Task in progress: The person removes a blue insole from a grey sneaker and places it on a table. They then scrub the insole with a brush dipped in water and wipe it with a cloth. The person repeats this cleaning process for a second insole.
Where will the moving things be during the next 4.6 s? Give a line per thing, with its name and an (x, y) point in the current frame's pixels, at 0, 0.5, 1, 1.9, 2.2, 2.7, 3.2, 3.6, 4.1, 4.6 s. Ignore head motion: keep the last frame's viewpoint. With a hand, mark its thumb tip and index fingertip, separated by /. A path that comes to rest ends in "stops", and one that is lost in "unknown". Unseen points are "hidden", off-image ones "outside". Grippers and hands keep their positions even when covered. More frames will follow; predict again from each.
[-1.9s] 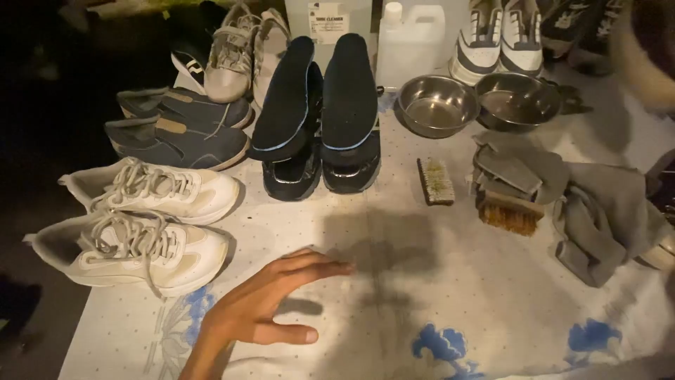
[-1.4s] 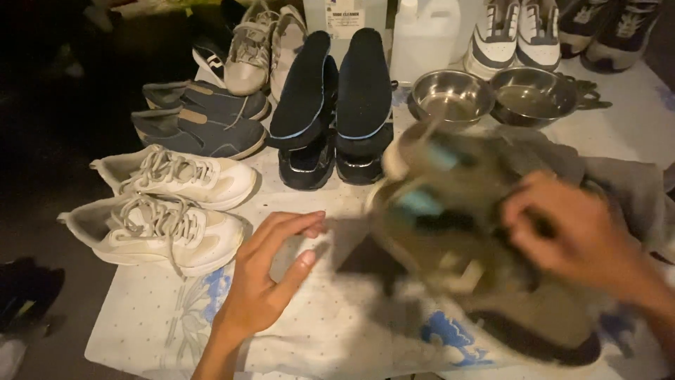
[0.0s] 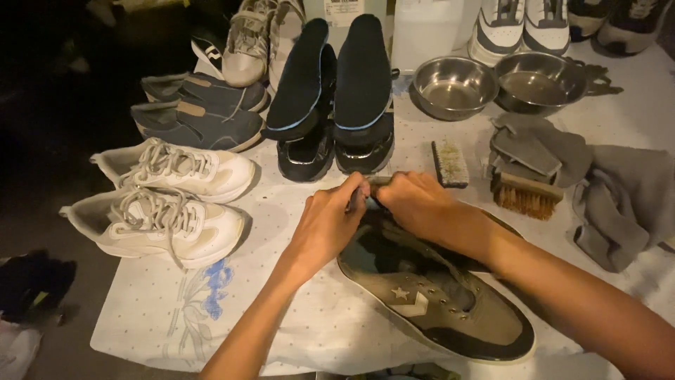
olive-grey sneaker: (464, 241) (485, 230) (490, 223) (448, 237) (444, 231) (462, 238) (453, 230) (564, 143) hidden hidden
blue insole: hidden hidden hidden (408, 197) (432, 179) (352, 174) (322, 194) (292, 251) (289, 270) (304, 272)
left hand: (360, 200)/(364, 200) (362, 206)/(368, 201) (363, 211)/(366, 204) (370, 205)/(374, 193) (379, 204)/(377, 177) (375, 196)/(330, 125) (294, 192)/(274, 145) (261, 213)/(264, 191) (295, 233)/(284, 196) (327, 247)/(334, 225)
right hand: (397, 213)/(395, 202) (387, 196)/(391, 202) (399, 216)/(391, 206) (411, 196)/(404, 189) (442, 178)/(444, 170) (446, 215)/(442, 149) (478, 279)/(470, 195) (577, 228)/(644, 154) (671, 70)/outside (625, 108)/outside

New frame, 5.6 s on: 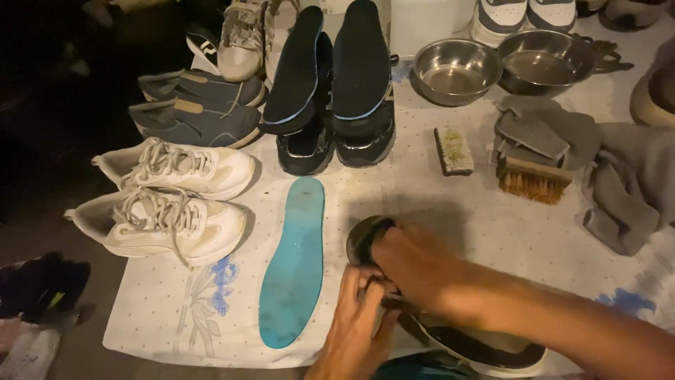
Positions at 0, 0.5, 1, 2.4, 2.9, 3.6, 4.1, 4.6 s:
olive-grey sneaker: (448, 317) (445, 315) (445, 319) (452, 310) (451, 307) (439, 293) (445, 288) (426, 268)
blue insole: hidden hidden hidden hidden hidden (399, 237) (383, 190) (239, 166)
left hand: (391, 312)/(389, 292) (393, 301)/(392, 295) (395, 308)/(392, 297) (435, 337)/(393, 284) (442, 333)/(365, 238) (420, 285)/(387, 229) (400, 240)/(373, 266) (277, 205)/(266, 176)
right hand: (396, 272)/(402, 289) (388, 255)/(402, 256) (402, 260)/(401, 269) (398, 253)/(398, 258) (398, 257)/(399, 257) (416, 232)/(382, 225) (357, 166)/(344, 127) (414, 329)/(446, 192)

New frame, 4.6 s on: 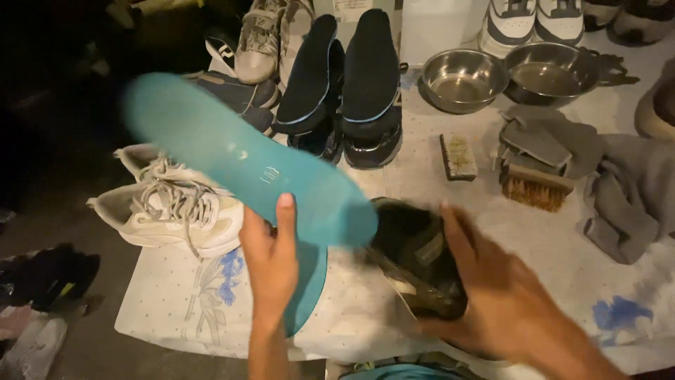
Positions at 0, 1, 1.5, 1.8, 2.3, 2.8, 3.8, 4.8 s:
olive-grey sneaker: (427, 269) outside (654, 43) (651, 42) (648, 38) (623, 50) (602, 65) (602, 65)
blue insole: (308, 277) (308, 277) (308, 277) (308, 277) (308, 277) (308, 277) (311, 251) (313, 233)
blue insole: (253, 164) (314, 267) (322, 266) (338, 269) (343, 262) (368, 255) (483, 173) (448, 247)
left hand: (287, 200)/(278, 174) (301, 273)/(302, 245) (312, 271)/(311, 240) (322, 276)/(328, 242) (332, 260)/(327, 217) (366, 269)/(355, 220) (333, 266)/(305, 215) (304, 262)/(331, 230)
right hand: (413, 327)/(448, 195) (640, 35)/outside (605, 62)/outside (605, 61)/outside (605, 62)/outside (610, 28)/(638, 5) (539, 179)/(531, 176) (474, 311)/(483, 244)

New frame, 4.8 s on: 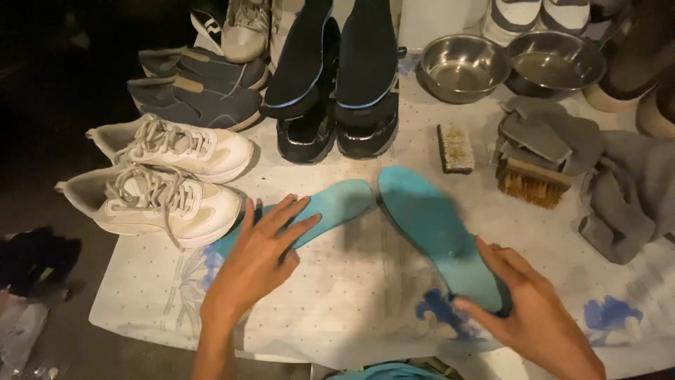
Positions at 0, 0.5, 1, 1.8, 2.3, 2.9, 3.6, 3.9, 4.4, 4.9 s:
blue insole: (441, 241) (435, 250) (435, 250) (446, 249) (445, 251) (446, 251) (452, 250) (450, 243) stops
small white-bristled scrub brush: (455, 149) (455, 149) (477, 134) (599, 26) (552, 55) (560, 45) (565, 34) (556, 39) (554, 33) (549, 33)
left hand: (291, 253)/(320, 220) (297, 244)/(294, 202) (371, 283)/(385, 256) (443, 302)/(438, 264) (447, 303)/(439, 267) (445, 304)/(440, 268) (458, 352)/(463, 279) (458, 330)/(464, 289) (445, 327)/(455, 301) (420, 281)/(423, 281)
right hand: (463, 306)/(476, 238) (476, 208)/(493, 162) (482, 130)/(515, 76) (607, 18)/(600, 14) (538, 68)/(547, 47) (550, 55)/(555, 32) (563, 58)/(570, 14) (563, 58)/(562, 13) (568, 54)/(561, 8) (562, 57)/(553, 10)

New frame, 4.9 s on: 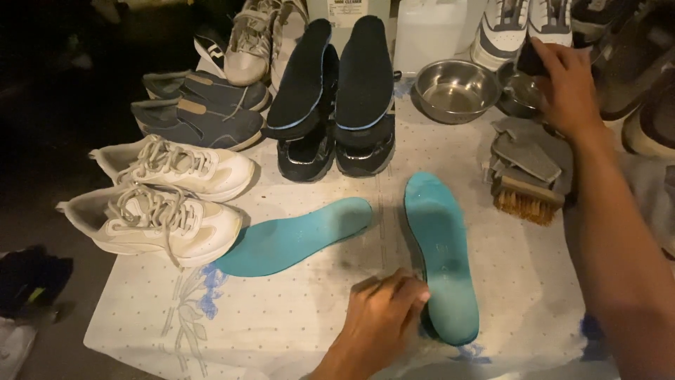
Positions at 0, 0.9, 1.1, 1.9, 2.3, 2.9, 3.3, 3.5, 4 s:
blue insole: (443, 258) (443, 255) (441, 254) (439, 247) (441, 247) (437, 246) (439, 240) (435, 237) (438, 244)
small white-bristled scrub brush: (532, 57) (529, 61) (534, 55) (530, 60) (557, 28) (535, 59) (547, 51) (554, 26) (547, 39)
left hand: (417, 294)/(420, 295) (444, 327)/(454, 332) (440, 339)/(447, 332) (448, 327)/(445, 325) (447, 341)/(445, 323) (441, 333)/(438, 330) (438, 318)/(443, 294) (445, 325)/(446, 293) (449, 332)/(455, 288)
right hand: (545, 79)/(534, 36) (536, 80)/(531, 42) (541, 74)/(548, 36) (543, 81)/(537, 45) (556, 58)/(565, 20) (544, 67)/(552, 33) (544, 62)/(549, 36) (558, 54)/(566, 27) (554, 54)/(562, 11)

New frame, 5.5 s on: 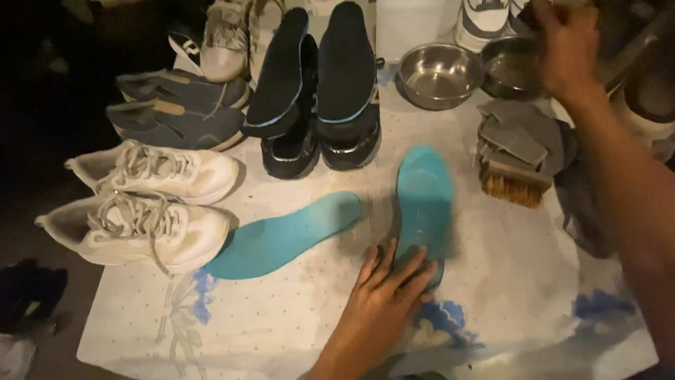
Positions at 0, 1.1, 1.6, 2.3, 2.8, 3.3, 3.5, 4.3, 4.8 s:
blue insole: (424, 216) (422, 214) (423, 221) (420, 220) (421, 230) (418, 258) (414, 258) (415, 256) (410, 242)
small white-bristled scrub brush: (533, 15) (528, 34) (536, 14) (526, 13) (523, 18) (529, 24) (536, 31) outside (419, 162)
left hand: (426, 301)/(433, 269) (422, 298)/(427, 276) (419, 302)/(424, 280) (420, 301)/(422, 280) (410, 305)/(420, 283) (377, 332)/(386, 316) (374, 336)/(380, 325) (374, 339)/(378, 330) (359, 311)/(374, 294)
right hand: (544, 54)/(536, 3) (552, 43)/(543, 4) (536, 48)/(527, 4) (538, 50)/(521, 9) (540, 29)/outside (528, 42)/(533, 7) (543, 30)/outside (568, 11)/(561, 9) (447, 161)/(425, 135)

